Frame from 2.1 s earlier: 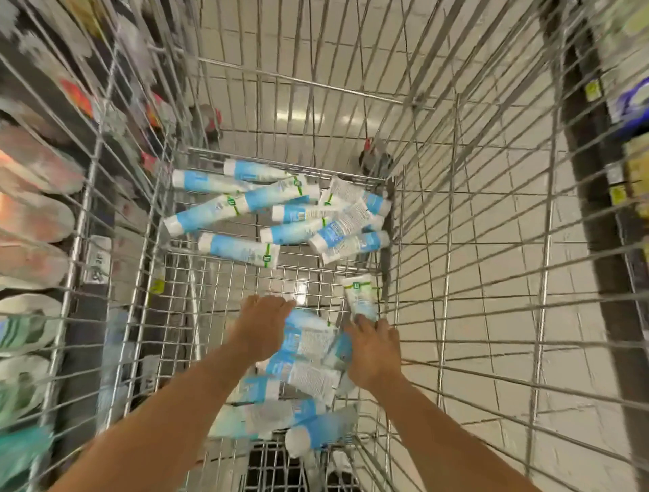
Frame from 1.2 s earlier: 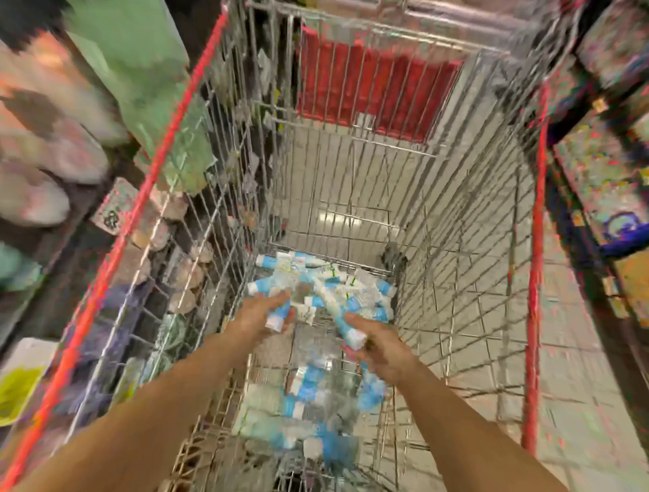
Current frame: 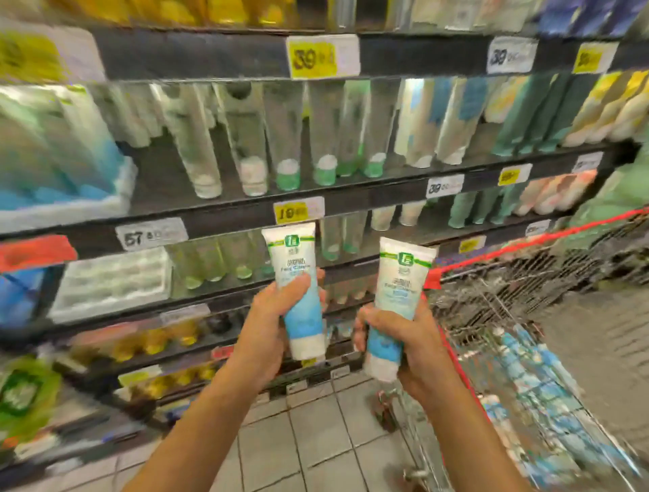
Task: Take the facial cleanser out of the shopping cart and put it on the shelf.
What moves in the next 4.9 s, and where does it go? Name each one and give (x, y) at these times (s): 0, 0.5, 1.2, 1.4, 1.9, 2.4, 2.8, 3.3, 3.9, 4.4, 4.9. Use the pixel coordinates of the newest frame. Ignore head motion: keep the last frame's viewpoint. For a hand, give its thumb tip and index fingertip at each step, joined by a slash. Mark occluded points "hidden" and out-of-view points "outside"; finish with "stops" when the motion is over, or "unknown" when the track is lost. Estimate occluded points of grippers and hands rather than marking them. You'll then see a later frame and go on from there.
white and blue facial cleanser tube: (398, 307) (162, 336) (118, 295) (126, 301) (130, 321) (126, 323) (79, 299) (56, 284) (31, 286) (33, 288) (49, 286)
white and blue facial cleanser tube: (297, 291) (47, 364) (15, 398) (13, 408) (30, 400) (41, 377) (34, 389) (44, 393) (43, 393) (40, 394) (49, 390)
white tray with round holes: (112, 281) (112, 281) (112, 281) (103, 289) (82, 306) (34, 323) stops
left hand: (315, 286)/(324, 279) (63, 342)/(86, 338) (30, 374)/(47, 369) (25, 382)/(47, 376) (40, 374)/(57, 368) (45, 358)/(57, 350) (41, 368)/(54, 360) (48, 376)/(67, 367) (52, 375)/(70, 367) (50, 376)/(61, 366) (59, 370)/(75, 363)
right hand: (361, 321)/(364, 305) (146, 336)/(167, 326) (122, 306)/(127, 293) (127, 317)/(133, 298) (133, 327)/(140, 317) (131, 318)/(135, 311) (93, 296)/(98, 288) (74, 287)/(80, 280) (45, 291)/(57, 276) (44, 294)/(57, 276) (58, 299)/(77, 279)

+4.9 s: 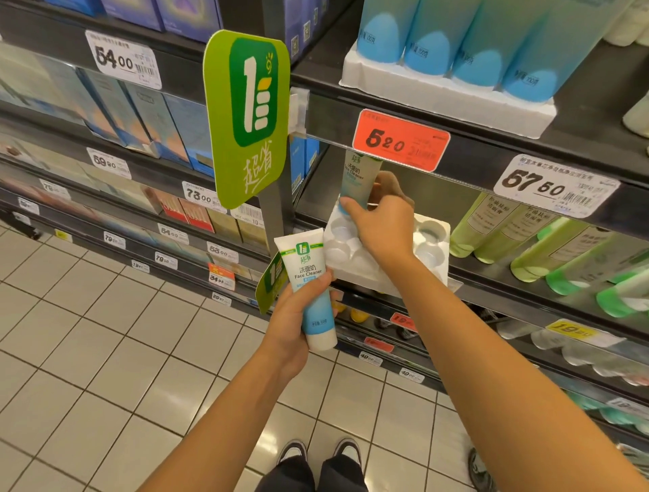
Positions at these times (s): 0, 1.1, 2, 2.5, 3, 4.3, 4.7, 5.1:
white and blue facial cleanser tube: (357, 183) (370, 176) (370, 176) (370, 176) (370, 176) (370, 176) hidden hidden
white and blue facial cleanser tube: (310, 289) (315, 278) (343, 202) (360, 183) (360, 185) (355, 181) stops
white tray with round holes: (383, 250) (396, 238) (401, 231) (398, 230) (397, 228) (388, 219) stops
left hand: (335, 281)/(330, 272) (344, 278)/(315, 260) (356, 186)/(342, 189) (376, 180)/(350, 156) (367, 195)/(345, 182) (355, 230)/(333, 199) (349, 259)/(347, 241) (551, 446)/(574, 448)
right hand: (342, 196)/(364, 184) (410, 270)/(448, 247) (423, 273)/(430, 267) (424, 273)/(431, 267) (422, 272)/(434, 259) (415, 257)/(439, 239) (465, 312)/(476, 293) outside

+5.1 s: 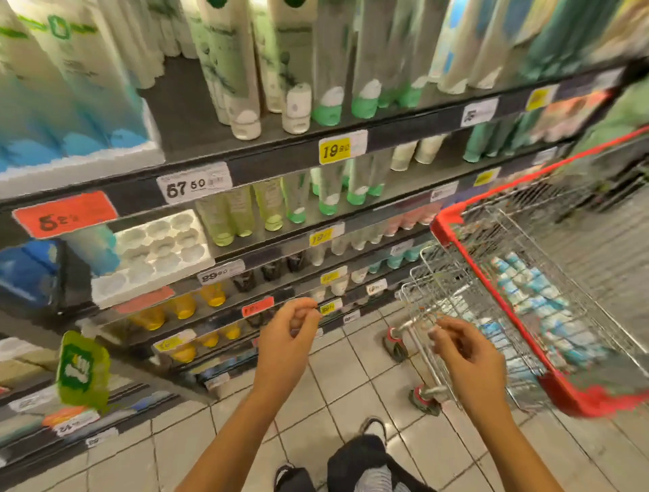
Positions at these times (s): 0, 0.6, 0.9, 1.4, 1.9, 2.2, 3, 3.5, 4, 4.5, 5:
white and blue facial cleanser tube: hidden hidden hidden (524, 367) (524, 367) (513, 371) (582, 312) outside outside (466, 219) (250, 292)
white and blue facial cleanser tube: hidden hidden hidden (477, 318) (477, 318) (472, 322) (551, 277) outside (592, 212) (406, 235) (117, 365)
left hand: (316, 311)/(321, 303) (584, 256)/(594, 249) (629, 234)/(632, 230) (541, 279)/(534, 283) (467, 305)/(473, 309) (458, 311)/(463, 311) (533, 267)/(534, 267) (634, 217)/(637, 208) (563, 197)/(576, 205) (379, 220)/(378, 213) (106, 334)/(152, 314)
right hand: (434, 331)/(432, 323) outside outside (574, 329)/(569, 326) (539, 371)/(536, 364) (527, 377)/(531, 370) (575, 306)/(570, 310) outside outside/(641, 242) (454, 226)/(431, 219) (248, 296)/(238, 278)

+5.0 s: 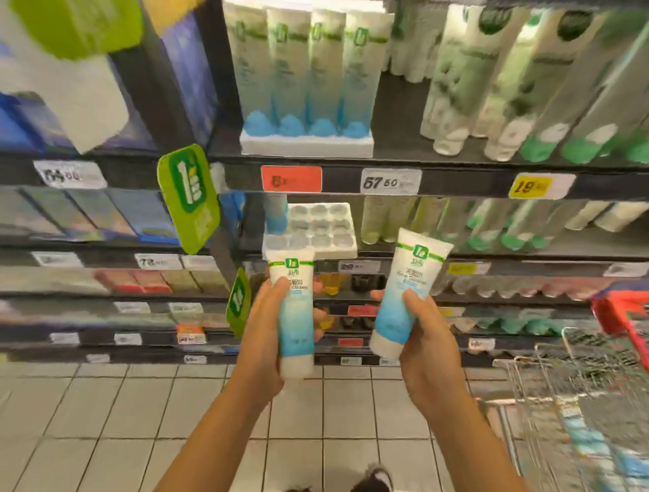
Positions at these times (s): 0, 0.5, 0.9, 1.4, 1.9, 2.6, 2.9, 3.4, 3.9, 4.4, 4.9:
white and blue facial cleanser tube: (408, 294) (318, 236) (288, 216) (268, 214) stops
white and blue facial cleanser tube: (294, 311) (259, 316) (259, 313) (265, 302) (288, 269) (317, 212) (310, 201) (294, 190) (295, 192) (293, 204) (293, 204)
white tray with round holes: (311, 230) (311, 230) (311, 230) (311, 230) (311, 230) (308, 240) (305, 242) (301, 242) (302, 242) (302, 237) (302, 237)
left hand: (290, 283)/(309, 281) (249, 295)/(270, 286) (250, 295)/(268, 285) (259, 289)/(270, 275) (283, 258)/(297, 246) (285, 232)/(257, 217) (279, 234)/(255, 218) (279, 241)/(254, 218) (280, 241)/(253, 218) (281, 285)/(284, 268) (452, 405)/(465, 401)
right hand: (407, 297)/(393, 277) (303, 246)/(309, 232) (277, 230)/(287, 211) (262, 226)/(278, 214) (300, 282)/(296, 264) (306, 215)/(321, 201) (299, 201)/(317, 189) (283, 192)/(303, 180) (285, 203)/(303, 189) (357, 292)/(357, 288) outside

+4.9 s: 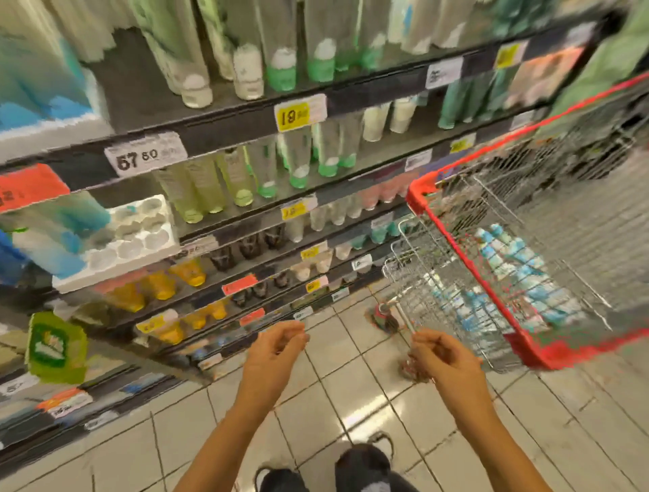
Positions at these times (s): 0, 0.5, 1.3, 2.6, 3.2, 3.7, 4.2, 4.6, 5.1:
white and blue facial cleanser tube: hidden hidden (572, 272) (544, 302) (629, 222) (634, 158) (587, 151) (440, 172) (161, 266)
white and blue facial cleanser tube: hidden hidden (537, 257) (484, 289) (561, 197) (543, 160) (472, 171) (324, 212) (98, 309)
left hand: (306, 332)/(312, 323) (472, 232)/(482, 227) (547, 209)/(550, 212) (492, 277)/(491, 272) (569, 183)/(561, 196) (544, 145)/(555, 152) (472, 154)/(476, 164) (311, 197)/(323, 201) (65, 294)/(93, 292)
right hand: (417, 346)/(416, 341) (600, 277)/(607, 268) (585, 259)/(583, 258) (529, 306)/(533, 303) (606, 227)/(610, 230) (605, 169)/(606, 168) (550, 159)/(537, 169) (410, 180)/(393, 188) (180, 263)/(177, 257)

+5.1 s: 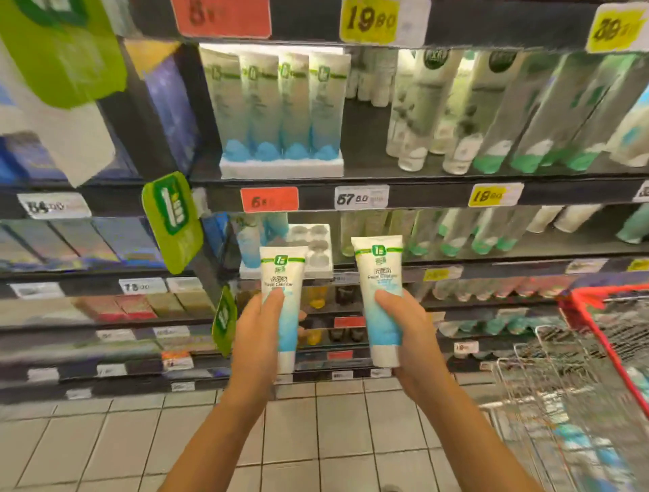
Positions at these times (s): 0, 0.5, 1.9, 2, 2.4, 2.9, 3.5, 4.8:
white and blue facial cleanser tube: (381, 299) (309, 248) (274, 223) (271, 226) (269, 226) (257, 237) (257, 237) hidden
white and blue facial cleanser tube: (282, 307) (249, 312) (250, 304) (249, 304) (252, 294) (264, 274) (279, 242) (270, 240)
white tray with round holes: (299, 251) (299, 251) (299, 251) (299, 251) (299, 251) (299, 251) (284, 265) (284, 256)
left hand: (277, 289)/(292, 294) (245, 299)/(257, 297) (268, 304)/(263, 289) (267, 304)/(260, 289) (271, 296)/(249, 272) (283, 280)/(264, 252) (254, 275)/(233, 257) (308, 331)/(315, 325)
right hand: (376, 299)/(365, 290) (298, 256)/(305, 244) (269, 224)/(280, 213) (268, 229)/(279, 218) (267, 233)/(279, 225) (274, 299)/(272, 274) (277, 243)/(282, 232) (429, 380)/(425, 374)

